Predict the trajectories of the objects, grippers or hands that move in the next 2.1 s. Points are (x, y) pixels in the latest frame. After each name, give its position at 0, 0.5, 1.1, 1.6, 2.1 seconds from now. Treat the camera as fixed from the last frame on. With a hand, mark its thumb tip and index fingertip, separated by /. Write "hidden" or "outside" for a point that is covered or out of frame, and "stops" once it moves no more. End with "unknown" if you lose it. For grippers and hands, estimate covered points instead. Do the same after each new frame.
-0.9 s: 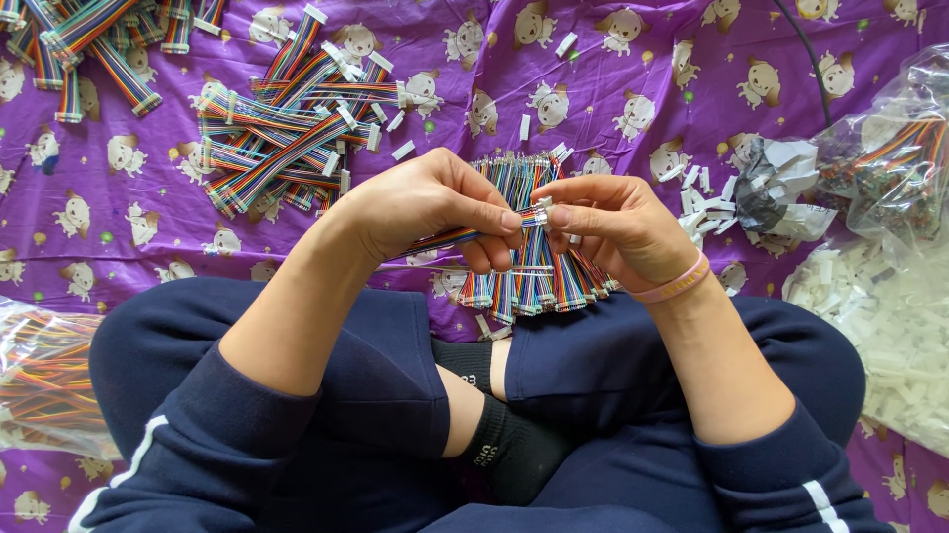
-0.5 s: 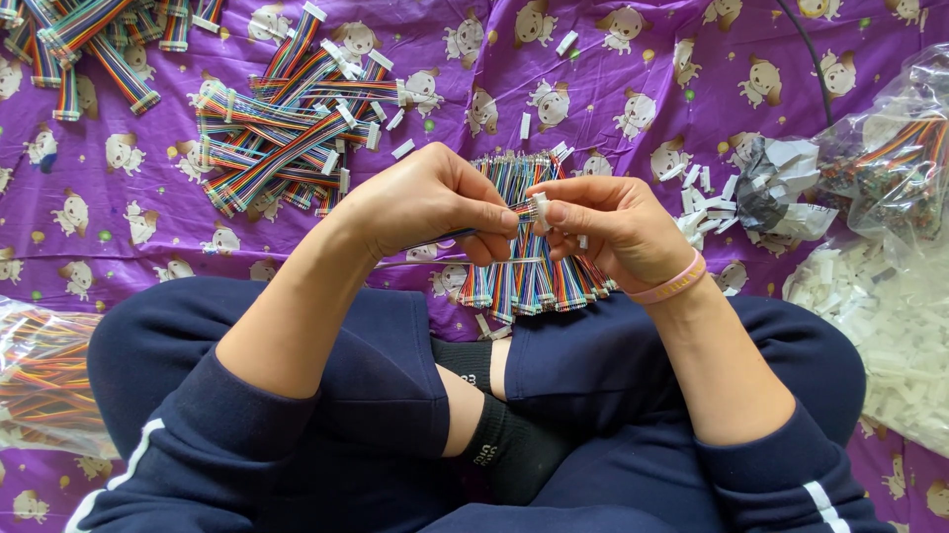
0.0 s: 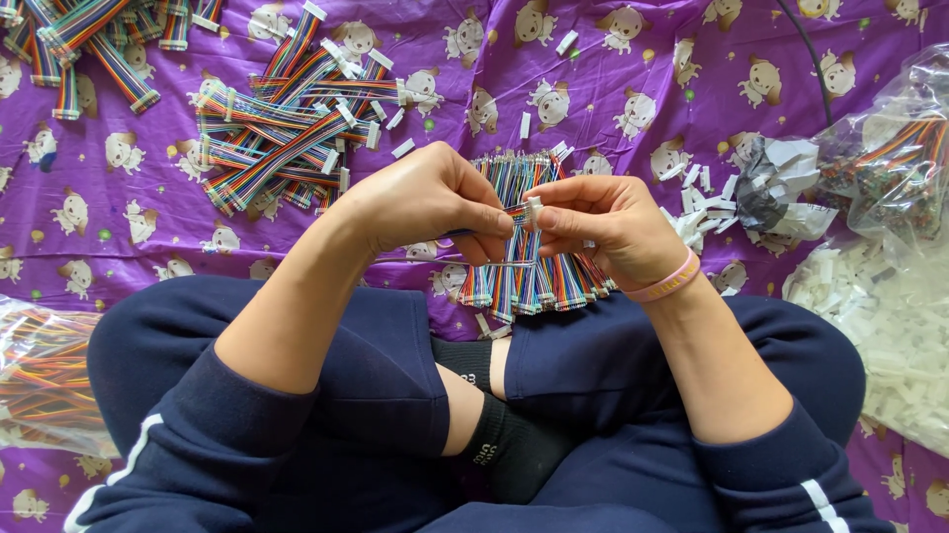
left hand: (512, 231)/(514, 236) (508, 230)/(509, 239) (504, 213)/(499, 232) (511, 224)/(510, 242) (515, 199)/(487, 227)

